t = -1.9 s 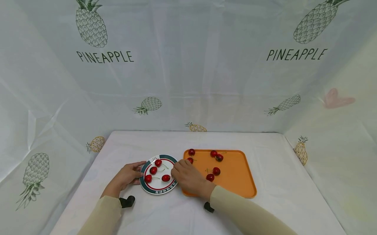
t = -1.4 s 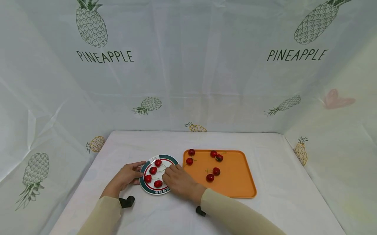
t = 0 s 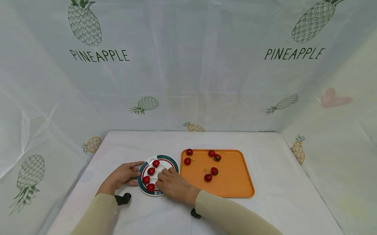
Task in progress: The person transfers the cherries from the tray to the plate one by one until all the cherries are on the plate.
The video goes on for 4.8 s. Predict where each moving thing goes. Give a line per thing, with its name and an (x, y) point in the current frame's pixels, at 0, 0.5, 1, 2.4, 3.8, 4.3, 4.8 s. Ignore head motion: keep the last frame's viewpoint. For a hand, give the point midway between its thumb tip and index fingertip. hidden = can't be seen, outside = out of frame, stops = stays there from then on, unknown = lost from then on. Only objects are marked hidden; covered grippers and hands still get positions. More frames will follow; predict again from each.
red cherry: (211, 153) (211, 153) (211, 153) (211, 154) (189, 157) (174, 159) (168, 161)
right hand: (160, 189) (158, 190) (171, 175) (219, 162) (201, 159) (183, 161) (177, 165)

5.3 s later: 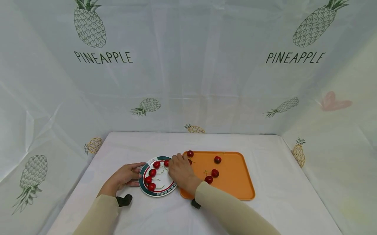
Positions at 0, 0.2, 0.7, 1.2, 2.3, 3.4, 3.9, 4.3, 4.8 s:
red cherry: (217, 160) (217, 160) (217, 160) (217, 160) (217, 160) (215, 155) (204, 154) (193, 157) (176, 164)
right hand: (174, 172) (171, 173) (174, 167) (204, 154) (226, 155) (227, 154) (217, 155) (204, 157) (186, 164)

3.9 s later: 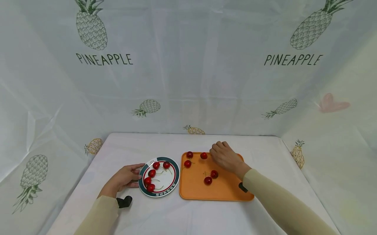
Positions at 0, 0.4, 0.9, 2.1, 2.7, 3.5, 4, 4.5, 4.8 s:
red cherry: (204, 155) (193, 158) (175, 165) (158, 177) (159, 172) stops
right hand: (216, 156) (204, 159) (185, 165) (167, 179) (169, 176) (189, 166) (184, 169) (188, 170) (190, 173)

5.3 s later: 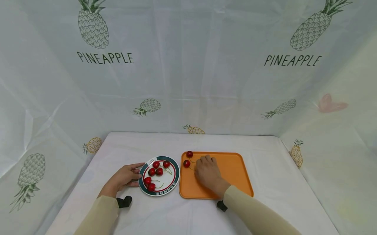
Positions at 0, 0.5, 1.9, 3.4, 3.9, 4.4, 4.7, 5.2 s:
red cherry: (187, 163) (187, 163) (187, 163) (158, 176) (159, 177) stops
right hand: (198, 172) (196, 171) (200, 171) (173, 179) (172, 179) (171, 180) (169, 179) (180, 168)

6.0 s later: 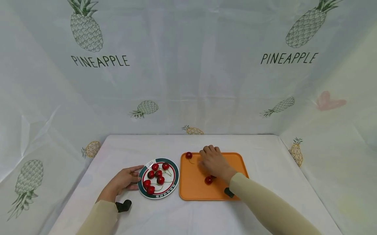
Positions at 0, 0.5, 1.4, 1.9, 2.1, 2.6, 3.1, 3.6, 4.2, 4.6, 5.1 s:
dark red cherry: (188, 155) (188, 155) (188, 155) (187, 155) (186, 156) (182, 155) (173, 160) (163, 175) (161, 185) stops
right hand: (202, 161) (193, 161) (192, 164) (194, 163) (195, 163) (192, 160) (184, 165) (174, 177) (173, 185) (172, 185) (175, 180)

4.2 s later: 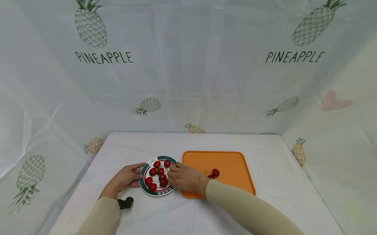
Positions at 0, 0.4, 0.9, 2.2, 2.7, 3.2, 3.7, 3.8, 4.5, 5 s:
red cherry: (216, 172) (216, 172) (216, 172) (216, 172) (216, 172) (216, 172) (216, 172) (217, 171) (213, 167) (205, 161)
right hand: (175, 183) (174, 184) (177, 178) (209, 169) (219, 162) (222, 162) (218, 165) (218, 165) (222, 164) (215, 161)

